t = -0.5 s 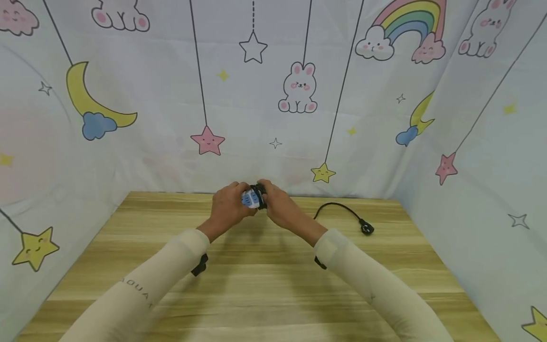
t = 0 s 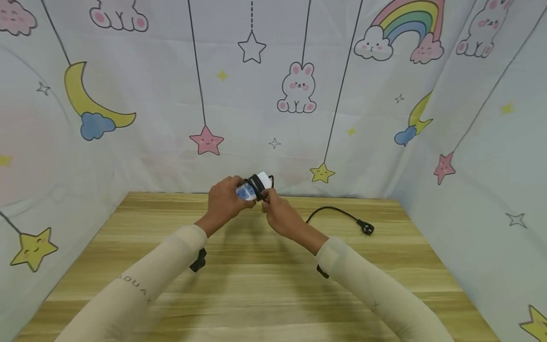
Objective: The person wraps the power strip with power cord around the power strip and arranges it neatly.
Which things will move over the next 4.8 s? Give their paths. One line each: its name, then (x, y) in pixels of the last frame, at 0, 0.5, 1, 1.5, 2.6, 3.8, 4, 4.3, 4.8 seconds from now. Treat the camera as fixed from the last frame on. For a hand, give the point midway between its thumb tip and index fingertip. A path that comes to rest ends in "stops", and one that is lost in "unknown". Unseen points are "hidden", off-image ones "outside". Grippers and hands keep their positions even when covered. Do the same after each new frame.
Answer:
white and blue power strip with black cord: (255, 187) (253, 184) (259, 189) (266, 202) (269, 207) (257, 194) (258, 193) (261, 192) (261, 190)
left hand: (246, 193) (244, 190) (249, 194) (256, 206) (258, 208) (251, 198) stops
right hand: (258, 198) (263, 220) (266, 215) unknown

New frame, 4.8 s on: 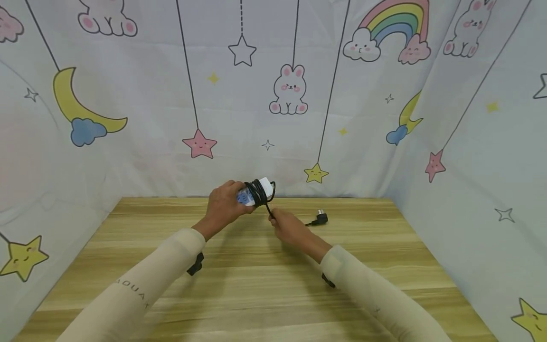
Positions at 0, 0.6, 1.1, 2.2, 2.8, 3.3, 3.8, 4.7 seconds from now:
white and blue power strip with black cord: (256, 192) (260, 195) (268, 207) (270, 217) (268, 218) (265, 221) (265, 218) (264, 216)
left hand: (246, 199) (250, 200) (258, 209) (259, 218) (258, 219) (253, 218) stops

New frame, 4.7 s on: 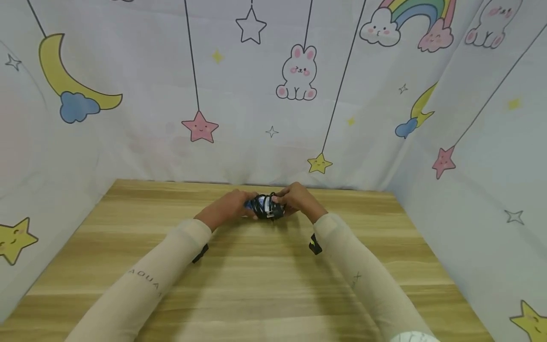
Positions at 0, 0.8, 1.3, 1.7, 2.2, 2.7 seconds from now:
white and blue power strip with black cord: (265, 206) (263, 208) (265, 211) (266, 202) (270, 189) (269, 188)
left hand: (255, 205) (253, 208) (255, 211) (257, 201) (258, 187) (259, 187)
right hand: (270, 197) (267, 196) (266, 197) (269, 190) (270, 185) (271, 184)

